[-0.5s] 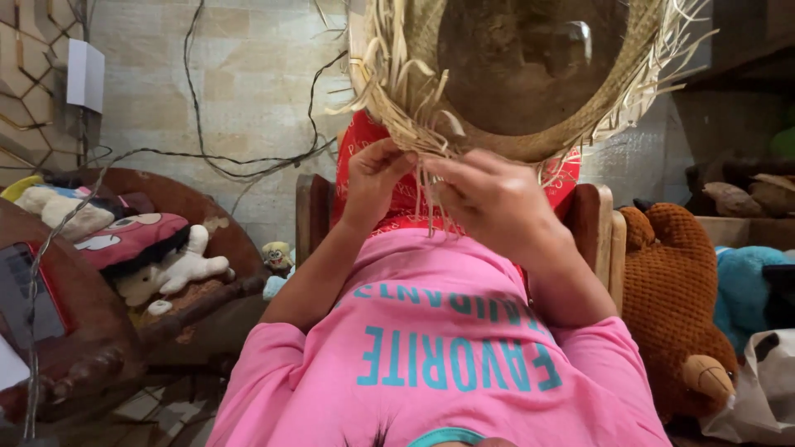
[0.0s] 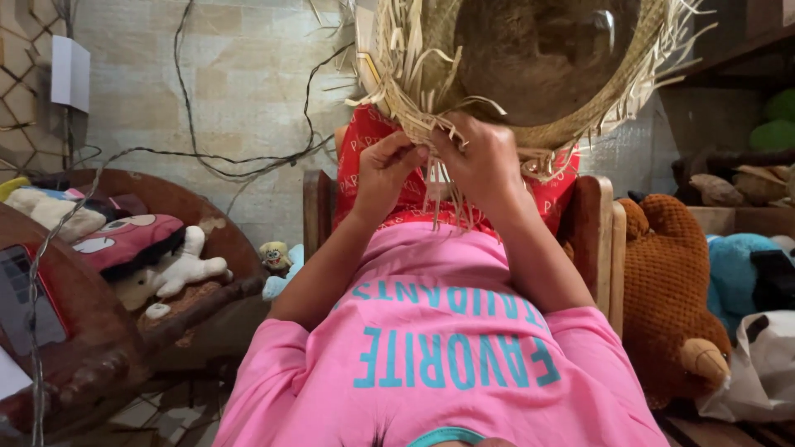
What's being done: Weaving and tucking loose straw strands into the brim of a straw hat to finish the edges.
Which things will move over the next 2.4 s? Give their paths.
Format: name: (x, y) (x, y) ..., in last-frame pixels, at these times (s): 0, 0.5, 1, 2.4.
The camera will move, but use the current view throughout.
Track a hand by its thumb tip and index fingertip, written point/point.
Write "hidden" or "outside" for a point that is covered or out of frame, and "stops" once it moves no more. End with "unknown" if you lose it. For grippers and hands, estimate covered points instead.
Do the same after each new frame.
woven straw hat: (524, 65) (523, 70) (522, 82) (528, 95)
left hand: (433, 149)/(426, 146) (431, 150)/(423, 146) (419, 146)/(415, 145) (436, 157)/(444, 159)
right hand: (432, 131)/(442, 121) (437, 128)/(438, 124) (457, 160)/(472, 160) (486, 173)/(462, 162)

